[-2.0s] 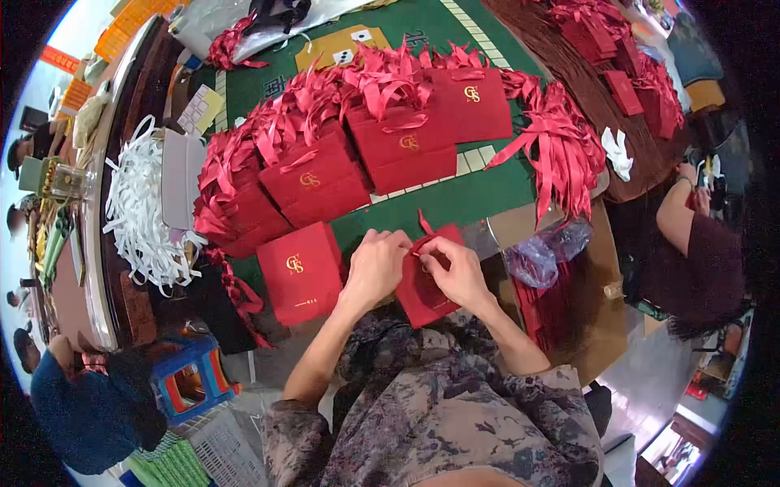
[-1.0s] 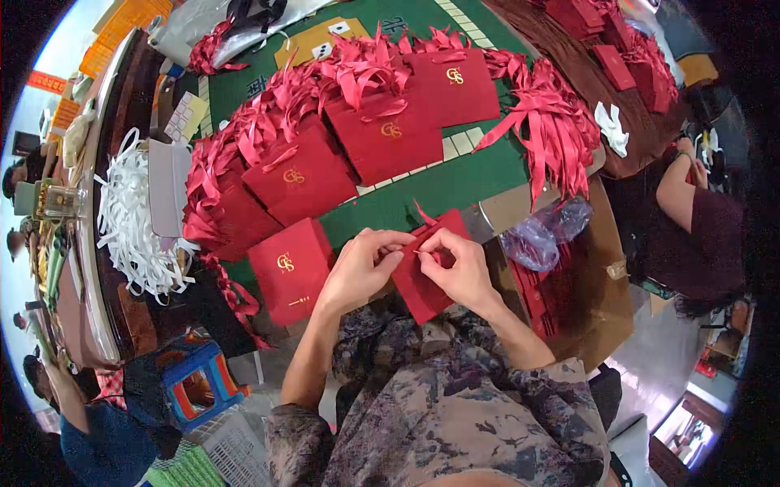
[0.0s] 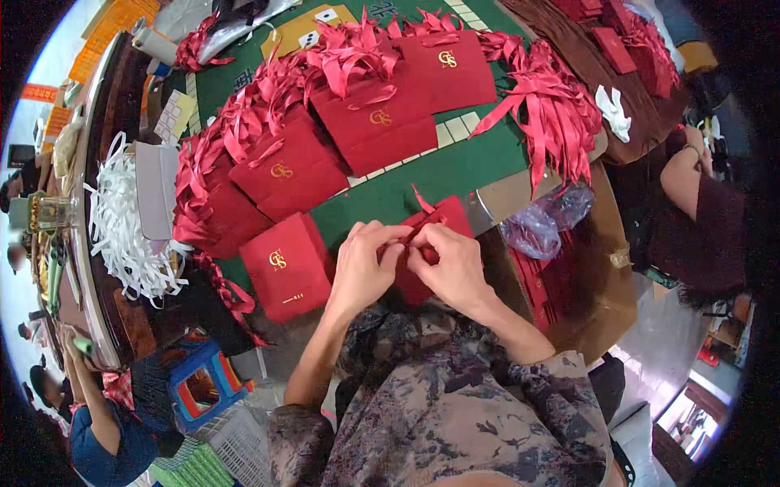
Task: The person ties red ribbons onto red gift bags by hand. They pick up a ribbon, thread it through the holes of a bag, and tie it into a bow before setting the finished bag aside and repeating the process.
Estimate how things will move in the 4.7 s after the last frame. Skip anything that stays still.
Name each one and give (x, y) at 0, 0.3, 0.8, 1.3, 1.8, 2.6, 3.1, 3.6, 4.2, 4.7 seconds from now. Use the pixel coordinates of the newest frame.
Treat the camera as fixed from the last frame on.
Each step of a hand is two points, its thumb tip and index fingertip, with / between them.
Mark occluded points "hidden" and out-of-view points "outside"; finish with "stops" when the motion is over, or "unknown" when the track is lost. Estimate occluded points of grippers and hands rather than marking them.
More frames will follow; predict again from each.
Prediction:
red gift bag with gold logo: (429, 250) (432, 239) (426, 263) (435, 266) (435, 262) (439, 265) (427, 265) (435, 240) (425, 271) (387, 252)
red satin ribbon: (425, 217) (421, 211) (427, 254) (440, 269) (418, 264) (429, 273) (422, 278) (432, 245) (444, 200) (385, 166)
left hand: (395, 248)/(404, 230) (393, 249)/(401, 226) (401, 253)/(401, 241) (412, 254)/(409, 247) (397, 236)/(394, 225) (411, 218)/(402, 212) (416, 220)/(415, 218) (420, 271)/(410, 225) (405, 301)/(401, 255) (402, 292)/(401, 264)
right hand: (414, 252)/(421, 244) (408, 248)/(414, 239) (425, 234)/(428, 226) (421, 244)/(424, 241) (415, 194)/(426, 197) (428, 210)/(430, 205) (426, 214)/(419, 209) (459, 181)/(454, 184) (460, 155)/(456, 153) (412, 216)/(402, 195)

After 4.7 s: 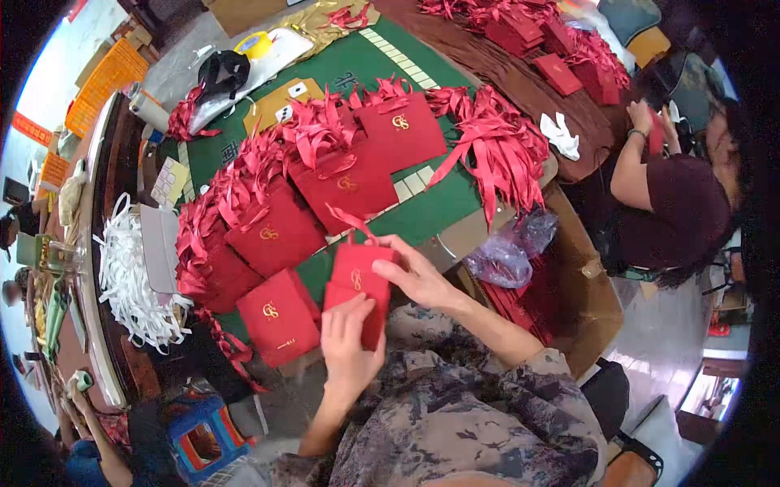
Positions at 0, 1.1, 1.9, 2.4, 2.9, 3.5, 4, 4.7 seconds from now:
red gift bag with gold logo: (360, 292) (385, 283) (391, 298) (393, 304) (389, 314) (389, 309) (390, 305) (376, 299)
red satin ribbon: (351, 223) (357, 231) (352, 259) (355, 264) (352, 262) (361, 260) (355, 255) (338, 251)
red satin ribbon: (448, 163) (452, 193) (448, 212) (450, 218) (448, 218) (454, 226) (403, 287) (410, 266)
left hand: (377, 326)/(371, 300) (379, 268)/(366, 240) (380, 276)/(378, 268) (382, 285)/(384, 275) (375, 286)/(376, 277) (388, 293)/(388, 288) (388, 289)/(383, 285) (364, 274)/(352, 268)
right hand: (376, 260)/(368, 246) (420, 243)/(422, 238) (395, 272)/(401, 268) (395, 279)/(402, 273) (388, 280)/(391, 272) (395, 284)/(396, 279) (385, 254)/(388, 253) (413, 261)/(422, 268)

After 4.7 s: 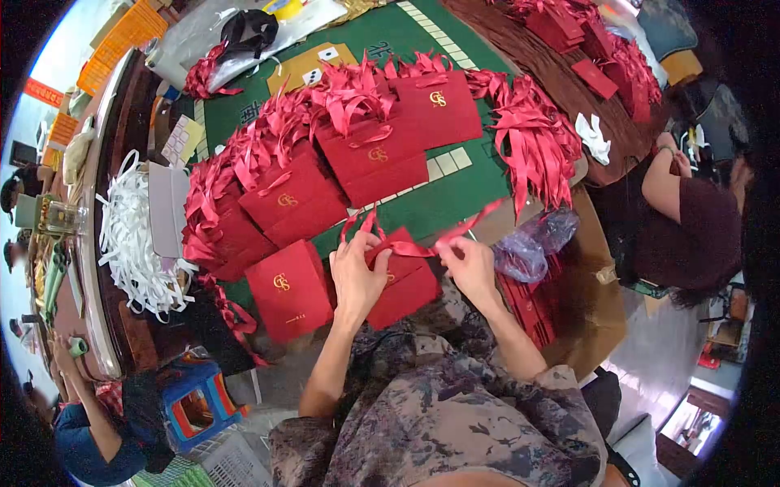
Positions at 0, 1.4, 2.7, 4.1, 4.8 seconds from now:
red gift bag with gold logo: (396, 280) (385, 277) (404, 276) (404, 293) (412, 292)
red satin ribbon: (361, 225) (364, 227) (367, 230) (390, 250) (387, 232)
red satin ribbon: (433, 248) (405, 250) (429, 248) (415, 295) (424, 297)
left hand: (386, 252)/(374, 245) (389, 277)/(392, 274) (362, 269)/(362, 263) (386, 286)/(388, 282) (380, 272)/(375, 263)
right hand: (439, 244)/(445, 253) (398, 276)/(400, 262) (388, 273)/(394, 268) (400, 272)/(401, 268) (410, 222)/(418, 219)

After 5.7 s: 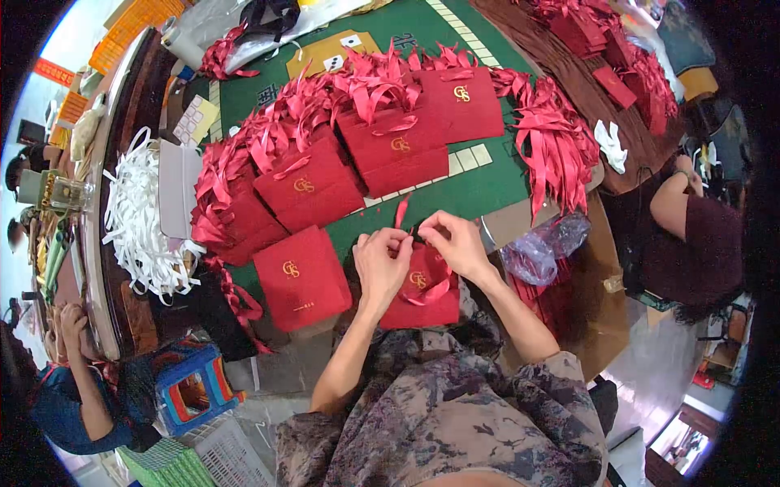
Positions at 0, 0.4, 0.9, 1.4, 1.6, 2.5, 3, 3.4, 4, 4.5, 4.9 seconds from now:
red gift bag with gold logo: (419, 287) (422, 282) (425, 263) (428, 291) (428, 293) (475, 112) (468, 115) stops
red gift bag with gold logo: (299, 278) (299, 278) (299, 278) (299, 278) (299, 278) (299, 278) (302, 278) (328, 271) (401, 254) (408, 256) (409, 257)
red satin ribbon: (401, 213) (406, 216) (425, 208) (427, 235) (421, 231) hidden hidden hidden hidden hidden hidden
red satin ribbon: (428, 295) (432, 295) (439, 282) (444, 225) (444, 225) hidden hidden hidden hidden hidden hidden
left hand: (406, 242)/(399, 237) (415, 247)/(410, 245) (412, 269)/(391, 233) (416, 303)/(399, 272) (415, 299)/(398, 269) (311, 279)/(300, 263) (289, 295)/(261, 283) (326, 295)/(294, 271) (394, 278)/(373, 245) (400, 283)/(379, 251) (392, 260)/(378, 227)
right hand: (424, 230)/(426, 229) (423, 235)/(424, 233) (449, 219)/(448, 220) (456, 178)/(455, 183) (466, 185)/(460, 184) (505, 88)/(509, 73) (462, 162)/(460, 157) (366, 273)/(375, 255) (536, 168)/(577, 156) (513, 174)/(530, 156) (500, 214)/(494, 203)

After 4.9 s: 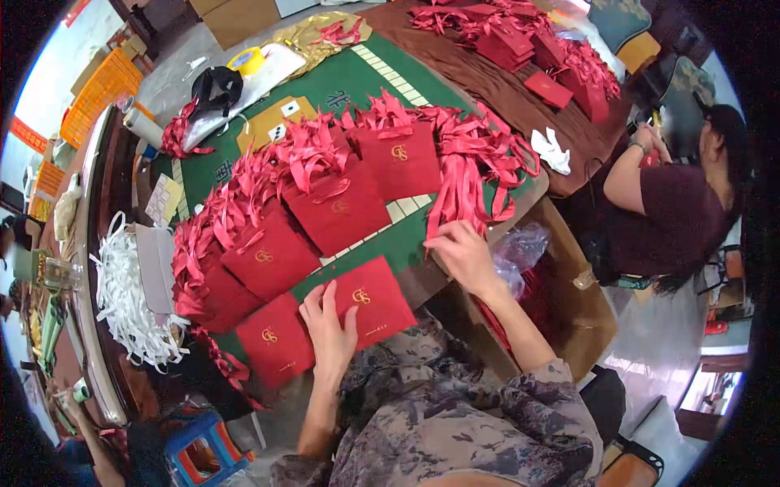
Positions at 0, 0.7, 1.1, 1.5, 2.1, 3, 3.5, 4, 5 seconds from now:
red gift bag with gold logo: (367, 304) (366, 309) (366, 313) (369, 316) (371, 325) (368, 324) (366, 329) (366, 323) (362, 323)
red satin ribbon: (435, 219) (421, 229) (414, 231) (417, 234) (413, 226) (391, 287) (383, 276) (350, 296) (355, 282)
left hand: (352, 310)/(333, 284) (367, 292)/(353, 272) (361, 296)/(356, 283) (360, 299)/(360, 288) (363, 305)/(358, 295) (356, 298)/(346, 294) (358, 300)/(350, 295) (350, 294)/(347, 283) (326, 309)/(322, 296)
right hand: (443, 250)/(435, 241) (383, 287)/(383, 280) (376, 288)/(380, 283) (375, 292)/(382, 283) (376, 282)/(379, 276) (403, 261)/(401, 259) (412, 246)/(403, 244) (370, 305)/(364, 296) (351, 306)/(354, 300)

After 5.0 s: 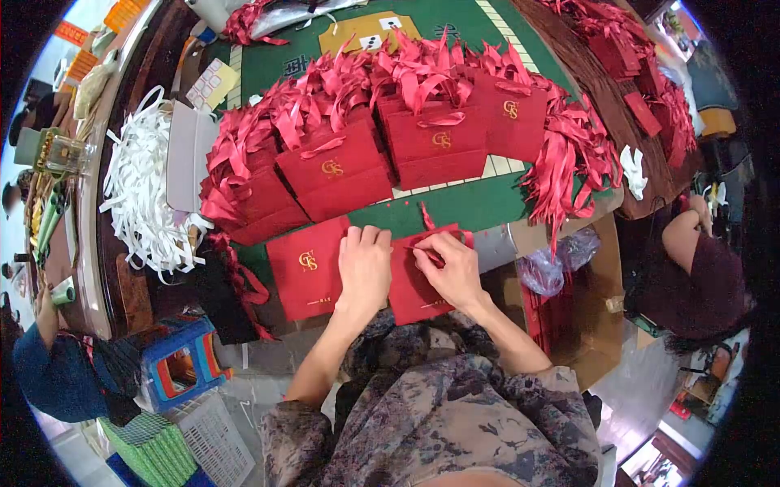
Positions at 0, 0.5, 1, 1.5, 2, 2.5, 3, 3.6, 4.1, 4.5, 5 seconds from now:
red gift bag with gold logo: (424, 275) (429, 276) (436, 276) (442, 271) (443, 285) (450, 282) (446, 285) (443, 278) (443, 274) (448, 276) (465, 255)
red satin ribbon: (430, 228) (436, 230) (437, 231) (438, 227) (444, 279) (456, 299) (455, 295) (447, 277) (449, 277) (452, 282) (475, 261)
left hand: (386, 249)/(387, 233) (391, 251)/(393, 247) (396, 256)/(397, 250) (400, 255)/(405, 249) (419, 265)/(421, 258) (426, 266)/(429, 258) (428, 258)/(423, 254) (425, 234)/(419, 230) (435, 220)/(430, 220) (443, 228)/(442, 232) (446, 264)/(439, 228)
right hand: (419, 253)/(423, 248) (420, 261)/(425, 257) (414, 265)/(427, 262) (415, 264)/(424, 261) (434, 249)/(438, 245) (439, 256)/(439, 249) (430, 246)/(432, 245) (441, 225)/(451, 222) (449, 220)/(447, 217) (451, 228)/(444, 221) (489, 202)/(484, 203)

